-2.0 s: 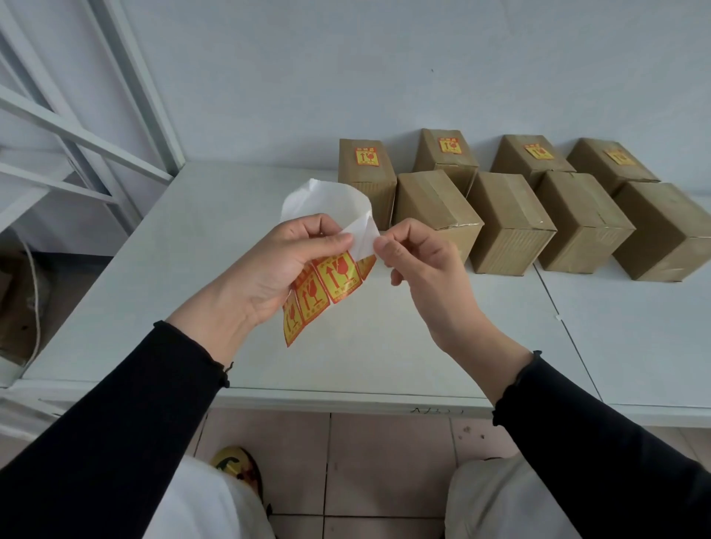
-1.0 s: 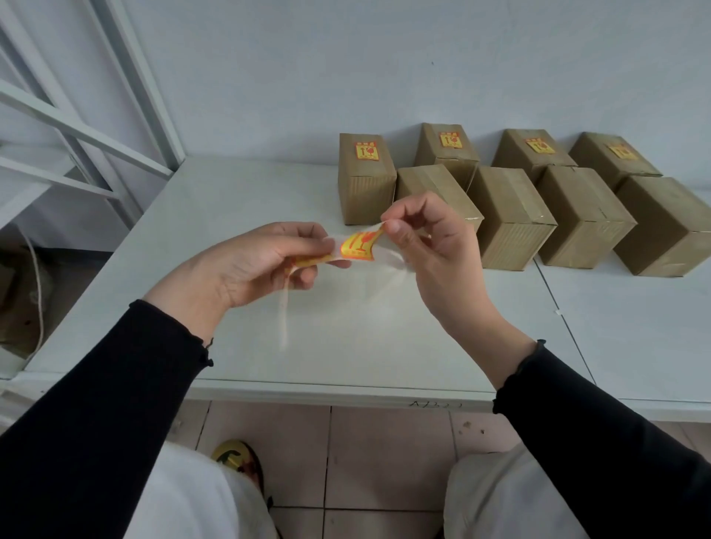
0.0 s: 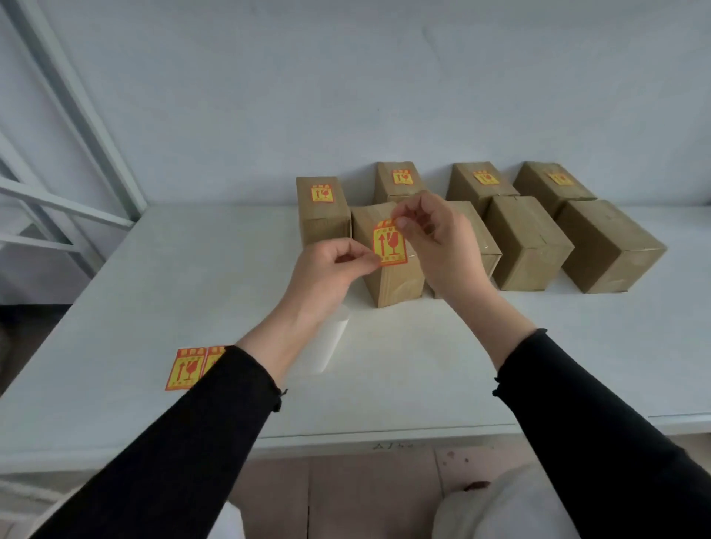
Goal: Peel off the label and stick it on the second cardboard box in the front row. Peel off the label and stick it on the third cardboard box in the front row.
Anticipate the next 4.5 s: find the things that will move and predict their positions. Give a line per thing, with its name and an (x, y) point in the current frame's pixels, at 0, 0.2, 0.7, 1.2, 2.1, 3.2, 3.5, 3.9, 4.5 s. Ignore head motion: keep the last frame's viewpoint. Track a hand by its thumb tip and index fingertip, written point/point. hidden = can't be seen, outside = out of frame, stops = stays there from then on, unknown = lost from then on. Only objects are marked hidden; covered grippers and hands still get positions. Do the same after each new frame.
white label backing strip: (322, 347) (322, 347) (322, 347) (322, 347) (322, 347) (322, 347) (265, 366) (273, 331) (291, 339)
yellow and red fragile label: (390, 243) (396, 215) (395, 220) (397, 224) (394, 227) (388, 232) stops
yellow and red fragile label: (248, 365) (248, 365) (248, 365) (248, 365) (248, 365) (248, 365) (247, 365) (275, 348) (315, 339)
yellow and red fragile label: (213, 359) (213, 359) (213, 359) (213, 359) (213, 359) (213, 359) (227, 363) (247, 368) (285, 355)
yellow and red fragile label: (185, 369) (185, 369) (185, 369) (185, 369) (185, 369) (185, 369) (198, 376) (217, 388) (257, 373)
left hand: (378, 258)/(379, 263) (387, 227)/(391, 233) (396, 225)/(395, 235) (396, 228)/(388, 239) (392, 231)/(384, 215) (245, 313)/(258, 299) (240, 365)/(242, 331) (256, 346)/(264, 344) (294, 323)/(299, 337)
right hand: (403, 223)/(398, 222) (407, 192)/(403, 193) (397, 201)/(395, 205) (397, 207)/(396, 210) (399, 213)/(396, 205) (308, 280)/(299, 272) (272, 371)/(267, 346) (289, 338)/(289, 326) (323, 306)/(326, 312)

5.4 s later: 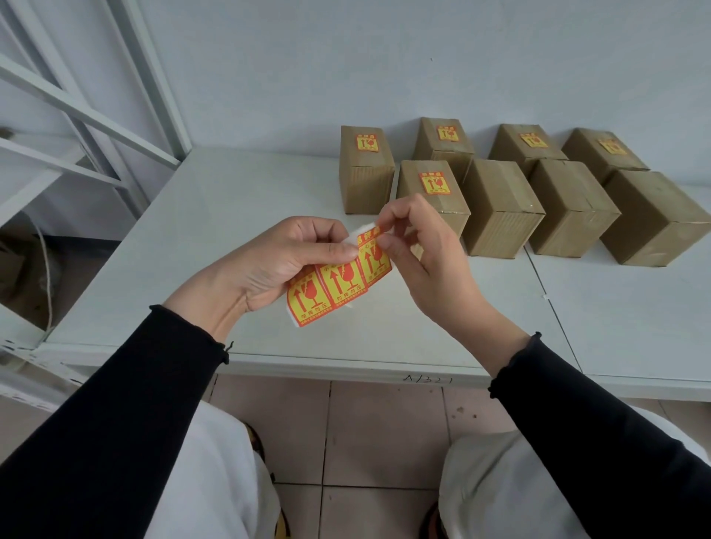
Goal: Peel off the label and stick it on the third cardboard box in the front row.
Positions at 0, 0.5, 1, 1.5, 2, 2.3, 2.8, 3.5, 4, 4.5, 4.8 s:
white label backing strip: (347, 261) (347, 270) (349, 269) (335, 239) (367, 275) stops
yellow and red fragile label: (374, 256) (375, 270) (377, 270) (374, 232) (414, 240) (465, 216) (566, 150) (516, 176) (511, 182) stops
yellow and red fragile label: (343, 279) (348, 289) (344, 292) (319, 266) (294, 290) stops
yellow and red fragile label: (309, 297) (313, 305) (309, 310) (288, 287) (269, 292) stops
left hand: (356, 256)/(350, 260) (365, 266)/(352, 264) (357, 262)/(349, 268) (336, 243)/(326, 252) (326, 247)/(330, 226) (447, 229)/(440, 232) (549, 161)/(542, 173) (499, 178)/(493, 190) (491, 186)/(483, 196) (505, 187)/(501, 166) (504, 187)/(500, 173)
right hand: (386, 238)/(381, 226) (371, 247)/(360, 229) (378, 247)/(371, 246) (408, 222)/(403, 228) (434, 220)/(409, 210) (485, 197)/(457, 180) (580, 135)/(580, 149) (526, 159)/(524, 165) (525, 167)/(519, 173) (521, 166)/(519, 168) (527, 167)/(519, 172)

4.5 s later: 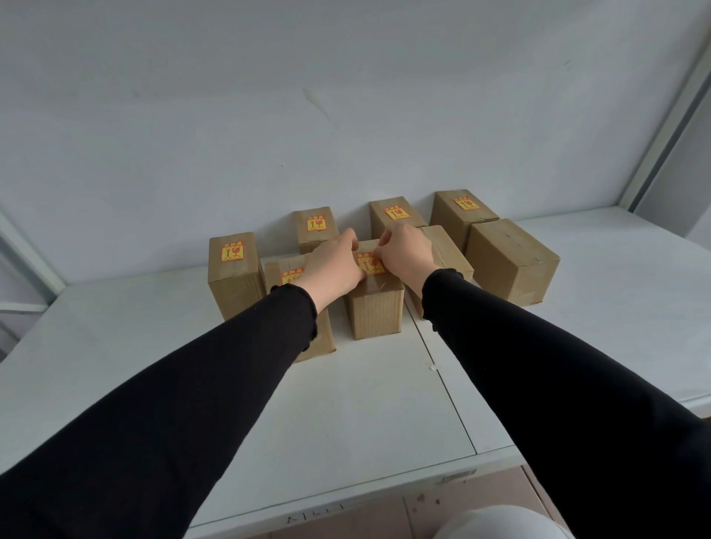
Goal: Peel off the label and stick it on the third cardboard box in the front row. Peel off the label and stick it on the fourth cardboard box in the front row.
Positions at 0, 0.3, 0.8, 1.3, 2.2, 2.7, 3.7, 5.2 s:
white label backing strip: (231, 400) (231, 400) (231, 400) (231, 400) (176, 401) (177, 410) (149, 427) (164, 422)
yellow and red fragile label: (136, 449) (136, 449) (136, 449) (136, 449) (143, 428) (164, 414) (140, 429) (339, 304)
yellow and red fragile label: (93, 467) (93, 467) (93, 467) (93, 467) (104, 456) (133, 449) (103, 476) (105, 472)
left hand: (364, 269)/(357, 249) (362, 269)/(360, 255) (346, 250)/(345, 230) (141, 371)/(153, 356) (127, 415)/(134, 418) (156, 406)/(158, 405) (146, 411)/(141, 420) (335, 326)/(336, 333)
right hand: (379, 244)/(379, 245) (384, 243)/(381, 248) (376, 254)/(373, 240) (202, 333)/(200, 324) (163, 403)/(171, 385) (185, 383)/(183, 376) (183, 378)/(176, 388) (363, 274)/(348, 233)

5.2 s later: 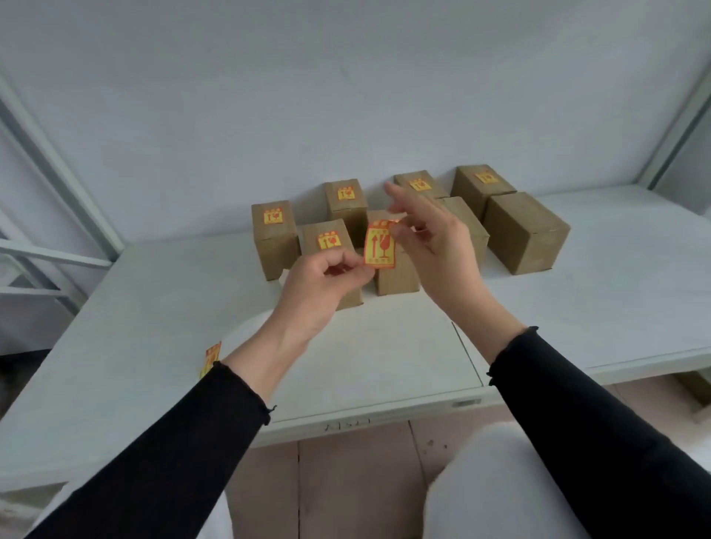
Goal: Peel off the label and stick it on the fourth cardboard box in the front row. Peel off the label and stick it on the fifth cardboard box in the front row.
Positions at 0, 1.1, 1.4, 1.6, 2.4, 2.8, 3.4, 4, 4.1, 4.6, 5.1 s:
white label backing strip: (247, 330) (247, 330) (247, 330) (247, 330) (247, 330) (247, 330) (247, 330) (247, 330) (236, 324) (201, 305) (244, 322)
yellow and red fragile label: (381, 244) (461, 211) stops
yellow and red fragile label: (210, 359) (210, 359) (210, 359) (210, 359) (210, 359) (210, 359) (210, 359) (210, 359) (213, 363) (211, 319) (238, 329)
left hand: (374, 267)/(375, 272) (452, 222)/(452, 226) (450, 226)/(451, 229) (454, 226)/(452, 228) (454, 225)/(449, 208) (446, 223)/(446, 209) (349, 238)/(359, 238) (208, 351)/(213, 325) (212, 350)/(225, 327) (223, 314)/(224, 313) (217, 287)/(242, 310)
right hand: (398, 226)/(386, 192) (465, 199)/(466, 203) (466, 199)/(465, 204) (466, 201)/(465, 205) (470, 202)/(465, 203) (465, 216)/(463, 208) (411, 216)/(402, 209) (235, 334)/(224, 306) (243, 336)/(232, 311) (230, 298)/(233, 288) (244, 305)/(241, 305)

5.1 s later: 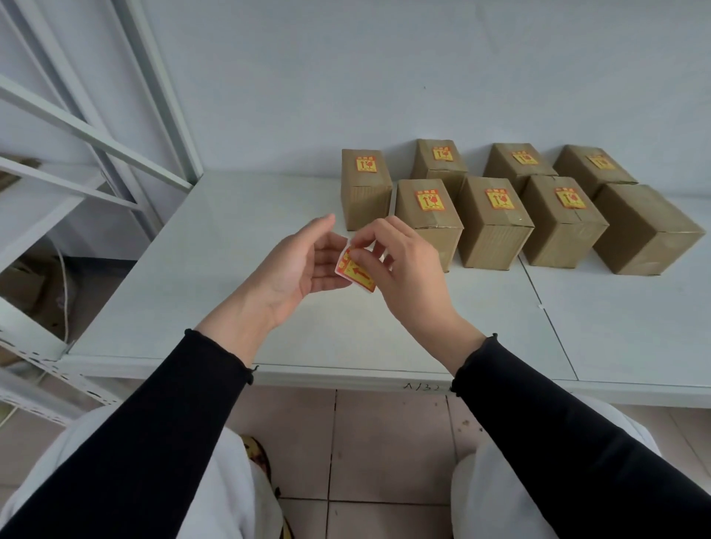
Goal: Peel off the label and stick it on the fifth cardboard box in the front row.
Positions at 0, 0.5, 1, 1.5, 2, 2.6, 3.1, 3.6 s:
white label backing strip: (355, 264) (338, 256) (288, 273) stops
yellow and red fragile label: (358, 269) (354, 252) (416, 249) (555, 212) (696, 178) (658, 203) (654, 202) (653, 206)
left hand: (334, 223)/(355, 252) (334, 247)/(336, 251) (318, 277)/(297, 263) (543, 227)/(531, 233) (672, 194)/(675, 196) (652, 213)/(643, 215) (667, 208)/(655, 213) (664, 208)/(642, 196)
right hand: (359, 247)/(356, 246) (388, 240)/(383, 247) (433, 226)/(432, 230) (573, 194)/(575, 196) (705, 161)/(704, 164) (671, 189)/(666, 190) stops

